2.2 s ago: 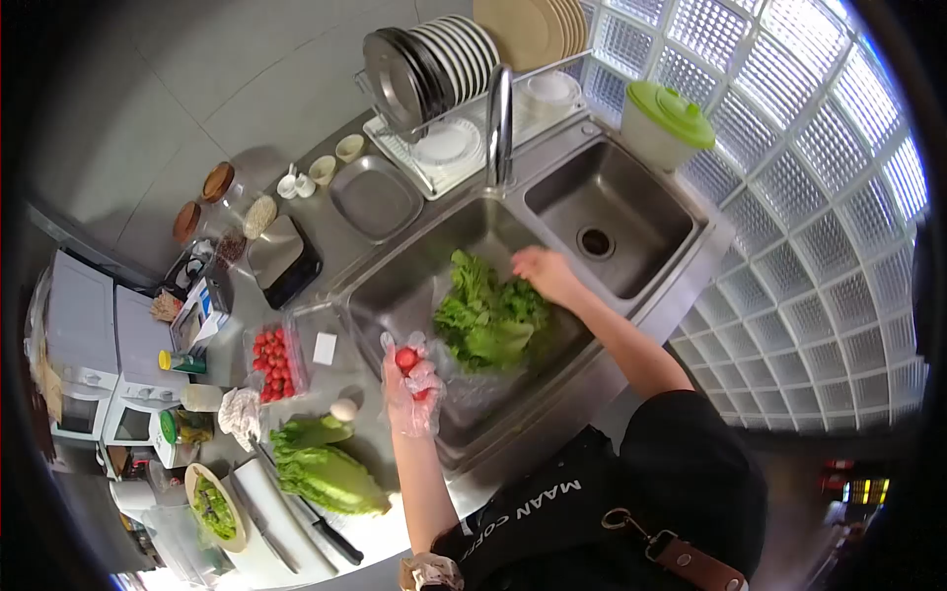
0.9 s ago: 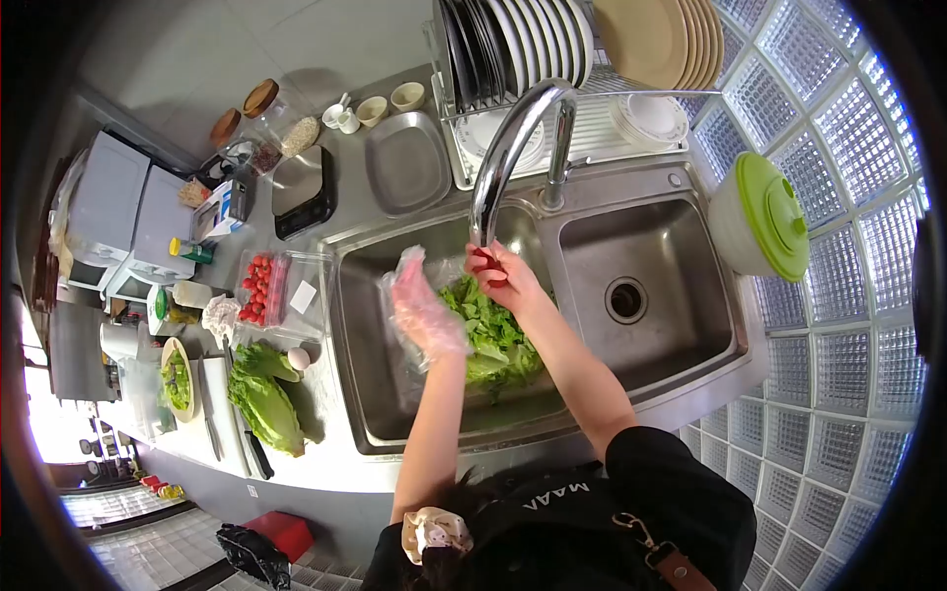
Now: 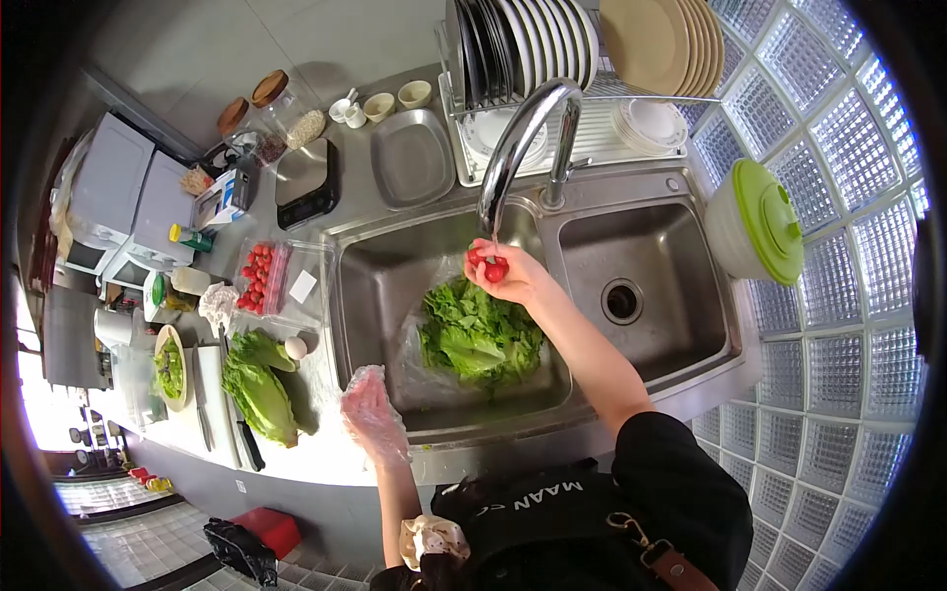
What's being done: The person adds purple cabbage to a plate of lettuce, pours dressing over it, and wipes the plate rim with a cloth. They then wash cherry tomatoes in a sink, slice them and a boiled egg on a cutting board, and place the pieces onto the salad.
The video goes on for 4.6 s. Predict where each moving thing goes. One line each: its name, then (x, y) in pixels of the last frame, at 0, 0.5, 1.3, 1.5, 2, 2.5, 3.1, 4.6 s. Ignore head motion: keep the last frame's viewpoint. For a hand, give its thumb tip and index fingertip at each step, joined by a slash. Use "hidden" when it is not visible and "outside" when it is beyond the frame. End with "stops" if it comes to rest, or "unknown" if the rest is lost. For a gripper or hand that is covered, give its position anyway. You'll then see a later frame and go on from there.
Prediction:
handful of red cherry tomatoes: (488, 264) (490, 245) (599, 180) (554, 278) (448, 324) (388, 305) hidden (203, 410)
left hand: (342, 396)/(363, 382) (342, 400)/(362, 387) (330, 420)/(348, 407) (316, 458)/(339, 443) (268, 537)/(271, 530) (207, 512)/(210, 507) (188, 436)/(178, 427) (199, 411)/(203, 405)
right hand: (486, 238)/(479, 246) (485, 217)/(479, 229) (598, 161)/(590, 164) (540, 266)/(535, 267) (435, 318)/(431, 312) (379, 303)/(380, 292) (193, 439)/(180, 424) (205, 443)/(213, 448)

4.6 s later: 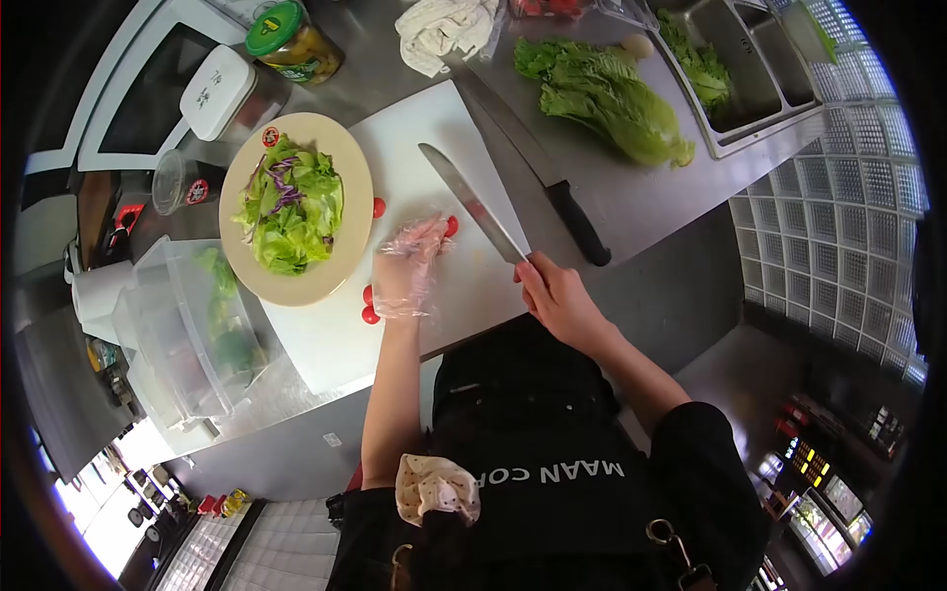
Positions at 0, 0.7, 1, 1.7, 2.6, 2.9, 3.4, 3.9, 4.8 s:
handful of red cherry tomatoes: (448, 226) (454, 222) (448, 224) (467, 240) (640, 131) (671, 114) (570, 179) (439, 242) (446, 224)
knife with silver handle: (481, 214) (487, 224) (494, 213) (449, 175) (449, 175) (449, 175) (449, 175) (449, 175) (471, 233)
left hand: (442, 230)/(439, 218) (447, 232)/(444, 216) (445, 235)/(433, 222) (464, 254)/(448, 232) (625, 142)/(602, 119) (659, 133)/(636, 111) (558, 202)/(536, 181) (446, 253)/(428, 236) (447, 238)/(436, 229)
right hand: (521, 270)/(523, 281) (516, 275)/(516, 294) (520, 272)/(532, 265) (481, 233)/(482, 221) (756, 101)/(762, 98) (725, 77)/(724, 55) (582, 181)/(574, 173) (766, 110)/(782, 83) (513, 292)/(522, 278)

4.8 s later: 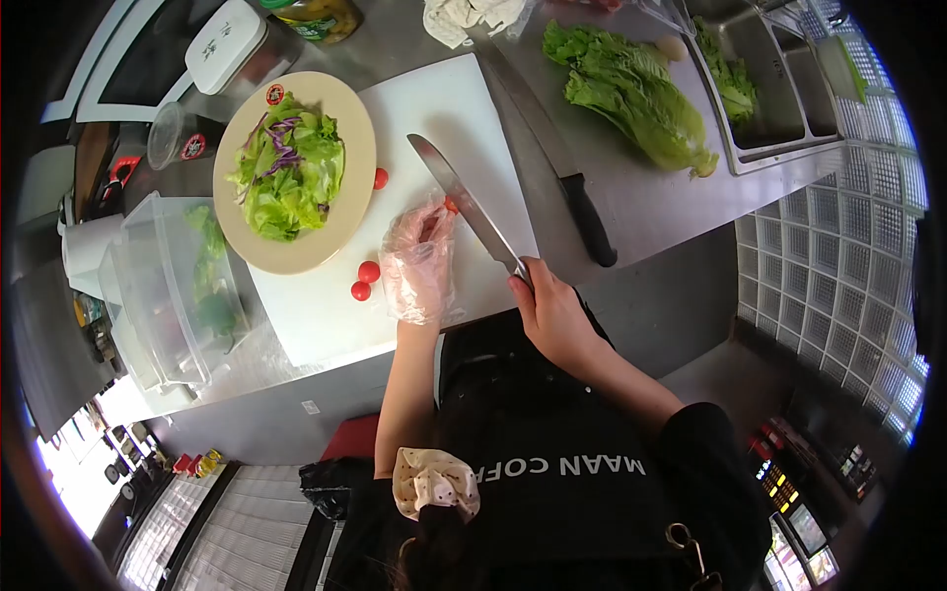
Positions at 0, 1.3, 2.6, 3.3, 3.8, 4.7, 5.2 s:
handful of red cherry tomatoes: (451, 204) (428, 230) (481, 231) (368, 274) (401, 260) (416, 258) (409, 258)
knife with silver handle: (476, 217) (483, 223) (500, 235) (473, 230) (455, 277) (448, 279) (449, 283)
left hand: (450, 219)/(439, 208) (395, 206)/(404, 188) (467, 249)/(466, 238) (370, 271)/(357, 264) (399, 271)/(391, 264) (407, 271)/(399, 260) (405, 265)/(385, 251)
right hand: (513, 284)/(524, 270) (529, 290)/(540, 274) (536, 295)/(551, 288) (507, 290)/(524, 282) (505, 335)/(516, 318) (491, 337)/(510, 329) (499, 335)/(515, 326)

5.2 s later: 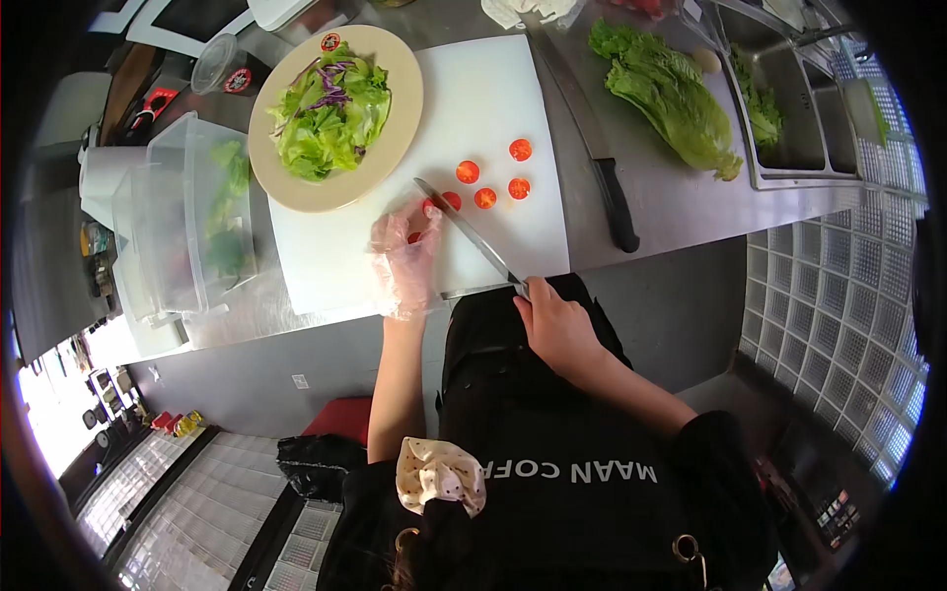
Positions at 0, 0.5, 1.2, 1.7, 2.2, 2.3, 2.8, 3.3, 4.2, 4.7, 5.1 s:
handful of red cherry tomatoes: (441, 204) (407, 245) (411, 236) (415, 235) (418, 234) (419, 235) (420, 234) (461, 191) stops
knife with silver handle: (475, 239) (441, 262) (438, 252) (439, 257) (436, 249) (441, 253) (428, 244) (539, 65) (495, 60) stops
boiled egg: (706, 61) (706, 61) (706, 61) (706, 61) (706, 61) (706, 61) (706, 61) (706, 61) (698, 55) (732, 130) (758, 116)
left hand: (433, 216)/(416, 198) (398, 258)/(391, 251) (404, 249)/(399, 244) (407, 250)/(401, 244) (415, 250)/(404, 244) (413, 253)/(404, 247) (421, 252)/(409, 244) (357, 285)/(350, 274) (471, 168)/(464, 167) (650, 214)/(640, 212) (632, 264)/(624, 258)
right hand: (517, 302)/(534, 294) (493, 322)/(504, 300) (486, 311)/(503, 299) (494, 309)/(508, 297) (490, 299)/(509, 288) (494, 300)/(514, 289) (491, 285)/(504, 273) (581, 136)/(570, 98) (709, 64)/(709, 51) (741, 142)/(747, 120) (762, 120)/(763, 108)

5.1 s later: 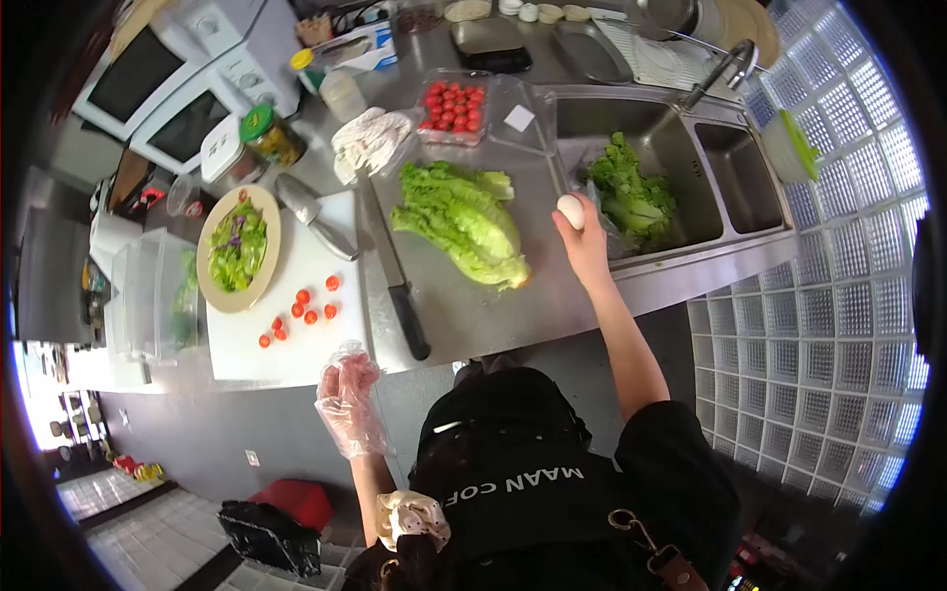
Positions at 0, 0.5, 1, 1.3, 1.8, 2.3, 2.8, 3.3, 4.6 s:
boiled egg: (570, 210) (554, 217) (292, 407) (264, 547) outside (227, 584) stops
left hand: (345, 361)/(349, 358) (359, 373)/(365, 366) (323, 420)/(275, 405) (277, 546)/(255, 546) outside/(245, 590) (224, 587)/(226, 585) (223, 587)/(223, 583) outside/(219, 585) (217, 587)/(216, 580)
right hand: (556, 216)/(566, 201) (543, 220)/(557, 210) (289, 427)/(262, 399) (263, 560)/(247, 551) outside/(240, 589) (218, 582)/(221, 582) stops

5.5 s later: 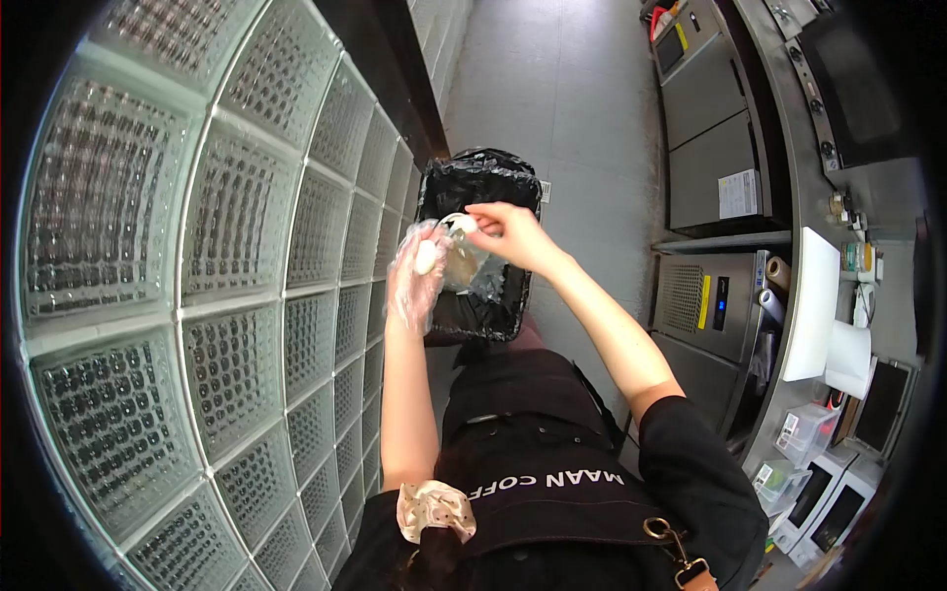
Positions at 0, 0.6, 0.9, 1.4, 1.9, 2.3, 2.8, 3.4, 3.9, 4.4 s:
knife with silver handle: hidden hidden hidden hidden hidden hidden outside (724, 565) stops
boiled egg: (426, 257) (403, 288) (560, 363) (507, 363) (406, 301) (517, 329) (693, 532) (731, 529) (724, 526) (722, 533)
left hand: (408, 235)/(428, 231) (403, 271)/(416, 268) (563, 346)/(591, 331) (471, 347)/(516, 318) (395, 287)/(411, 270) (520, 321)/(535, 303) (709, 531)/(706, 524) (726, 534)/(733, 527) (733, 525)/(731, 517) (729, 532)/(724, 525)
right hand: (474, 237)/(471, 209) (520, 347)/(527, 326) (624, 424)/(622, 417) (520, 383)/(527, 376) (468, 297)/(471, 290) (557, 369)/(593, 344) outside (708, 563)/(713, 562) (686, 575)/(685, 573) (688, 567)/(687, 567)

